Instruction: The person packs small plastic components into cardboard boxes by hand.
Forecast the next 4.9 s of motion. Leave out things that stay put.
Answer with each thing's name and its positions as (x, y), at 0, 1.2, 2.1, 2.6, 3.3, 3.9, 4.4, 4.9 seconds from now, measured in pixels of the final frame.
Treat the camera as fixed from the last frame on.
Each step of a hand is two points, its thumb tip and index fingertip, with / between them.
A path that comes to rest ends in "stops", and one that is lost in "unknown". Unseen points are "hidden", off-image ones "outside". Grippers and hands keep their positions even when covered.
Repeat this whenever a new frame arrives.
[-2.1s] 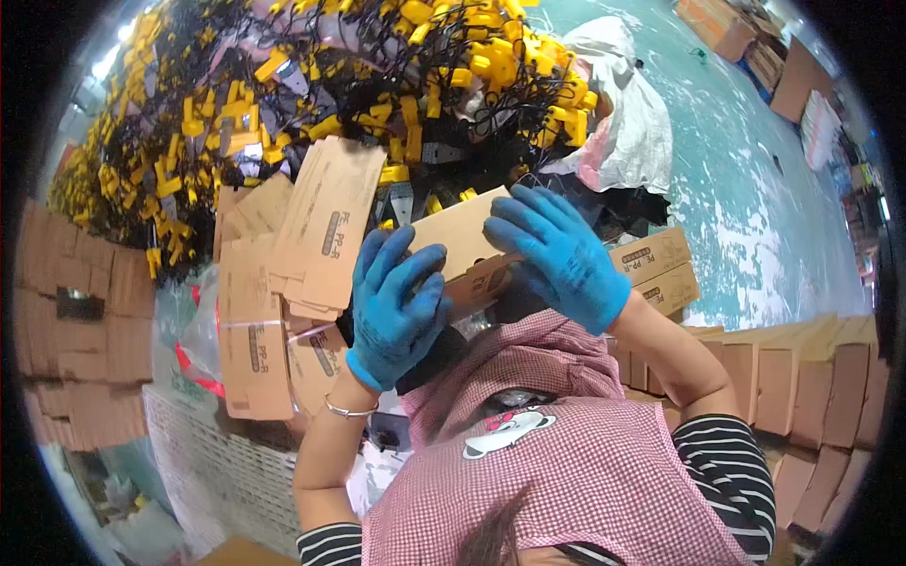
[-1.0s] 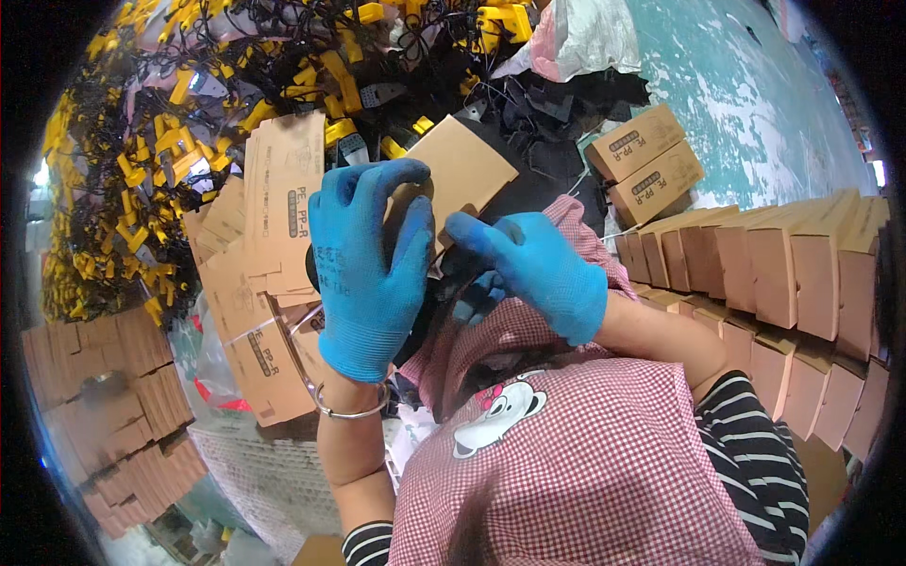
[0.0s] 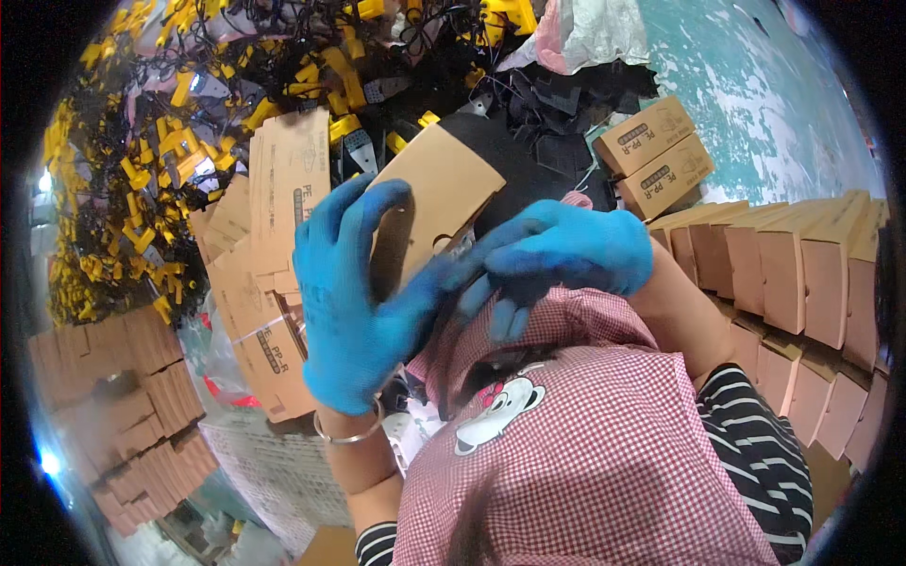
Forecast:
brown printed cardboard box: (432, 198) (668, 168) stops
brown printed cardboard box: (290, 191) (290, 191) (291, 190) (395, 7) (436, 174) (452, 220) (456, 248) (287, 327)
left hand: (431, 251)/(397, 195) (427, 252)/(424, 206) (329, 223)/(308, 199) (370, 170)/(348, 112) (409, 227)/(396, 160) (443, 243)/(398, 199) (481, 287)/(441, 233) (136, 458)/(137, 407)
right hand: (490, 261)/(465, 286) (625, 203)/(656, 182) (640, 190)/(654, 165) outside (444, 112)/(431, 74) (490, 186)/(454, 150) (466, 225)/(442, 183) (478, 196)/(440, 171)

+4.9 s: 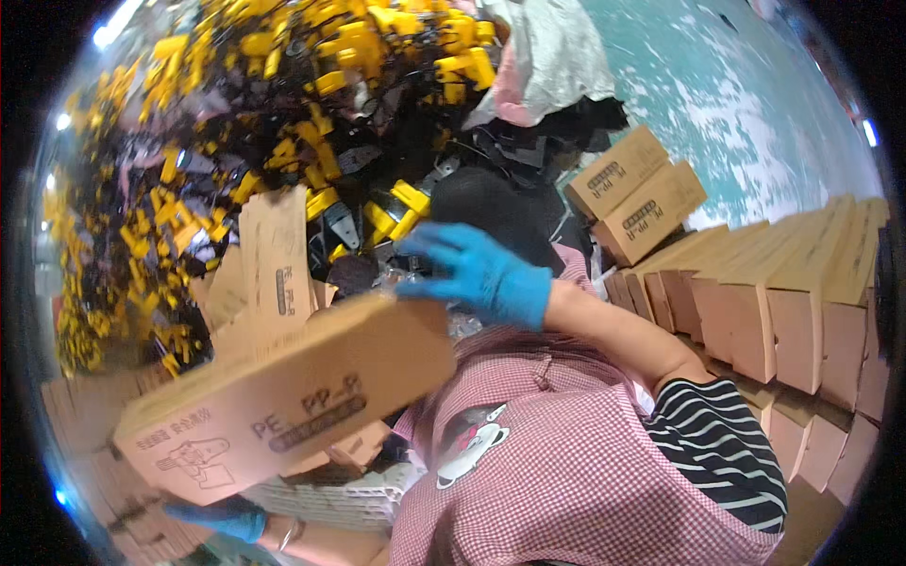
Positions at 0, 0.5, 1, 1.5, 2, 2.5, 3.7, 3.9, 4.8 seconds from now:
brown printed cardboard box: (290, 396) (364, 344) (358, 320) (367, 300) (341, 372) (339, 377) (424, 292) (440, 269) (391, 203)
yellow pipe welder with black cord: (412, 198) (412, 198) (412, 198) (412, 198) (412, 198) (449, 216) (484, 232) (494, 215) hidden
flat black stand: hidden hidden (546, 197) (368, 305) (349, 398) (344, 394) hidden hidden hidden
left hand: (168, 507)/(164, 464) (302, 411)/(251, 383) (384, 403)/(317, 339) (387, 387)/(323, 320) (397, 446)/(310, 427) (393, 447)/(307, 426) (454, 369)/(428, 282) (478, 329)/(440, 244) (386, 274)/(327, 184)
right hand: (439, 288)/(399, 275) (516, 206)/(510, 203) (544, 202)/(539, 187) (432, 254)/(413, 244) (419, 254)/(426, 248) (444, 227)/(459, 233) (501, 233)/(491, 200) (526, 214)/(519, 198) (612, 143)/(583, 118)

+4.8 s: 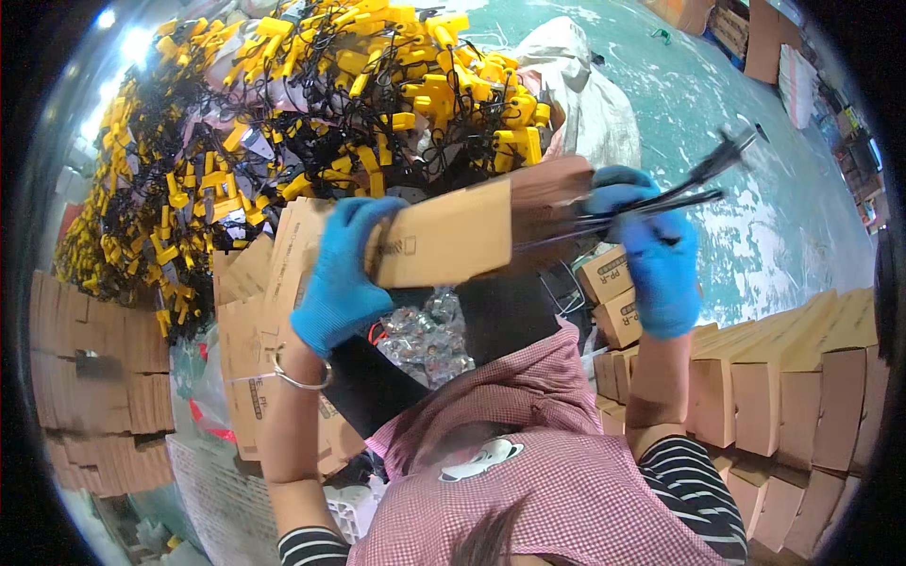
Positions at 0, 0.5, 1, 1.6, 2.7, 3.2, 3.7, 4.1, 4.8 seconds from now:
brown printed cardboard box: (446, 233) (380, 301) (383, 334) (373, 366) (365, 312) (418, 323) (386, 325) (371, 309) (424, 317)
left hand: (423, 289)/(402, 204) (383, 357)/(287, 321) (333, 329)/(339, 319) (337, 449)/(333, 424) (354, 349)/(334, 319) (364, 346)/(362, 314) (373, 370)/(356, 330) (363, 351)/(342, 326) (400, 311)/(403, 286)
right hand: (614, 222)/(598, 202) (444, 315)/(438, 303) (528, 254)/(523, 239) (538, 313)/(538, 309) (474, 285)/(456, 249) (465, 309)/(447, 276) (435, 345)/(406, 317) (410, 333)/(384, 301) (451, 365)/(453, 355)

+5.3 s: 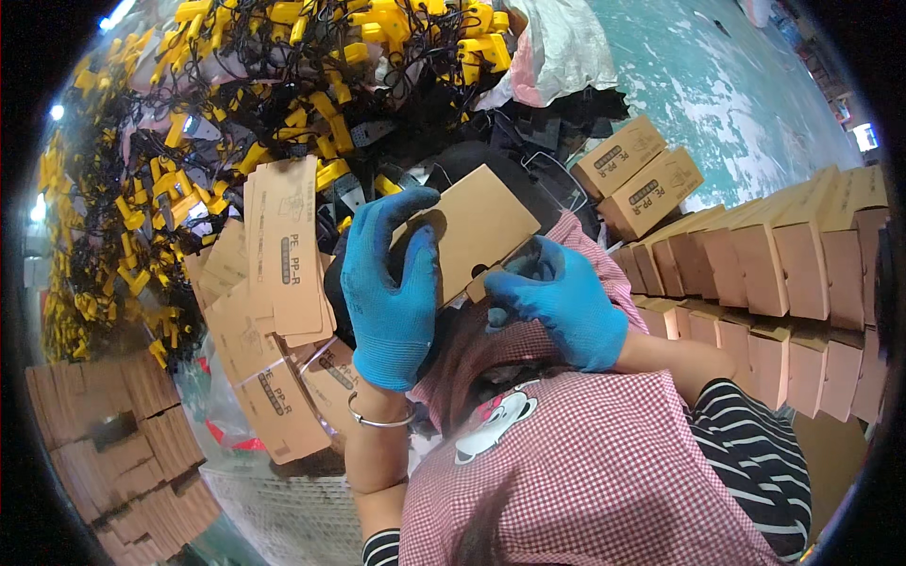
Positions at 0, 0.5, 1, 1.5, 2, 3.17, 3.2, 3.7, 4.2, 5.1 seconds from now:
brown printed cardboard box: (467, 231) (479, 238) (482, 228) (503, 191) (625, 126) (617, 137) (620, 136) (629, 138) stops
brown printed cardboard box: (286, 243) (286, 243) (286, 243) (286, 243) (286, 243) (284, 241) (290, 235) (402, 41) (434, 203) (468, 266)
left hand: (425, 236)/(427, 204) (406, 269)/(423, 221) (417, 259)/(424, 223) (472, 293)/(494, 255) (435, 273)/(432, 236) (313, 267)/(290, 249) (310, 266)/(289, 247) (363, 171)/(297, 122) (372, 221)/(346, 182) (494, 313)/(458, 264)
right hand: (492, 277)/(488, 261) (494, 283)/(483, 267) (506, 273)/(479, 262) (509, 162)/(482, 223) (607, 157)/(630, 162) (597, 160)/(602, 141) (590, 151)/(594, 133) (472, 62)/(459, 37) (507, 164)/(432, 135) (504, 228)/(478, 206)

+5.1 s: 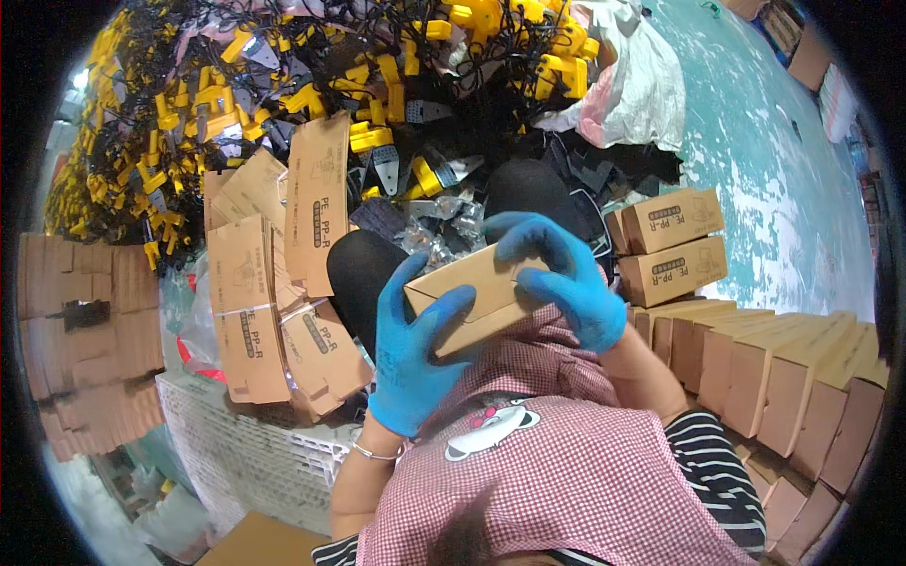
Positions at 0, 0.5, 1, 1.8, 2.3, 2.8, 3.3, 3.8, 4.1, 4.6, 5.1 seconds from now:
brown printed cardboard box: (477, 297) (476, 310) (336, 323) (428, 251) (444, 242) (439, 251) (435, 248) (447, 273) (457, 256) (469, 274) (509, 116)
yellow pipe welder with black cord: (565, 75) (565, 75) (565, 75) (565, 75) (565, 75) (581, 80) (638, 153) (612, 213) (521, 210) hidden hidden
flat black stand: hidden hidden hidden (534, 243) (492, 195) hidden hidden hidden hidden hidden hidden
left hand: (486, 345)/(468, 291) (483, 342)/(442, 272) (130, 355)/(137, 335) (395, 332)/(364, 239) (418, 320)/(393, 247) (421, 347)/(373, 277) (408, 329)/(372, 256) (433, 342)/(411, 263) (450, 323)/(428, 244) (458, 260)/(429, 226) (430, 212)/(421, 105)
right hand: (525, 273)/(507, 241) (485, 284)/(477, 237) (508, 282)/(494, 254) (550, 249)/(543, 241) (529, 249)/(511, 239) (529, 77)/(528, 66) (740, 115)/(733, 120) (743, 136)/(742, 164) (614, 136)/(598, 139) (598, 203)/(575, 216) (801, 186)/(775, 159)

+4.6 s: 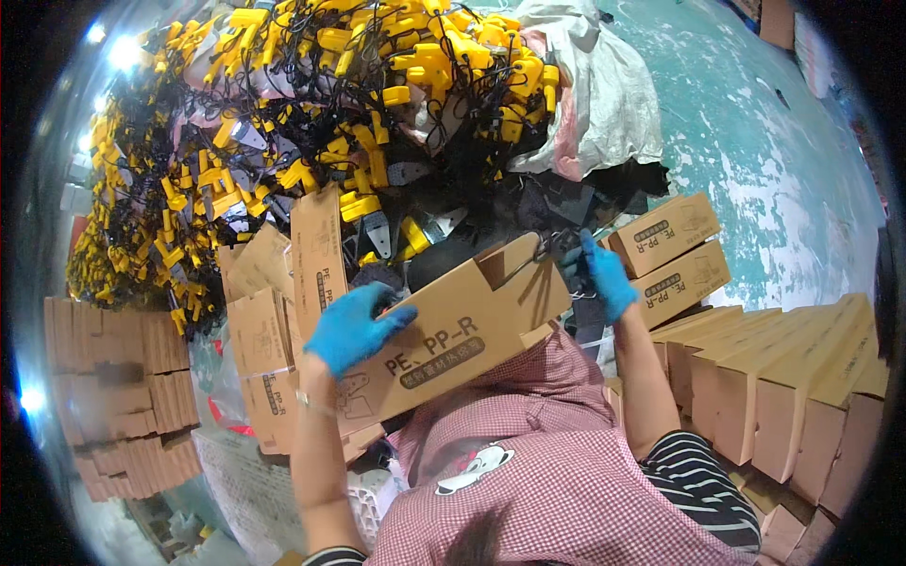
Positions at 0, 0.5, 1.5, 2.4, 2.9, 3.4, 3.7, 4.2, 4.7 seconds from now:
brown printed cardboard box: (439, 337) (435, 198) (419, 326) (394, 306) (364, 283) (385, 302) (390, 304) (381, 315) (371, 331)
small clear bag of parts: hidden hidden hidden hidden (322, 338) (412, 305) (434, 280) (402, 318) hidden
left hand: (424, 327)/(402, 297) (376, 300)/(354, 209) (419, 370)/(380, 320) (405, 317)/(405, 317) (339, 391)/(326, 386) (382, 327)/(334, 259) (326, 328)/(315, 270) (364, 330)/(335, 287) (352, 372)/(334, 330)
right hand: (570, 243)/(553, 258) (754, 187)/(714, 166) (460, 320)/(447, 307) (439, 336)/(429, 321) (451, 322)/(406, 312) (421, 275)/(449, 183) (456, 255)/(481, 138) (424, 331)/(415, 226) (412, 330)/(390, 294)

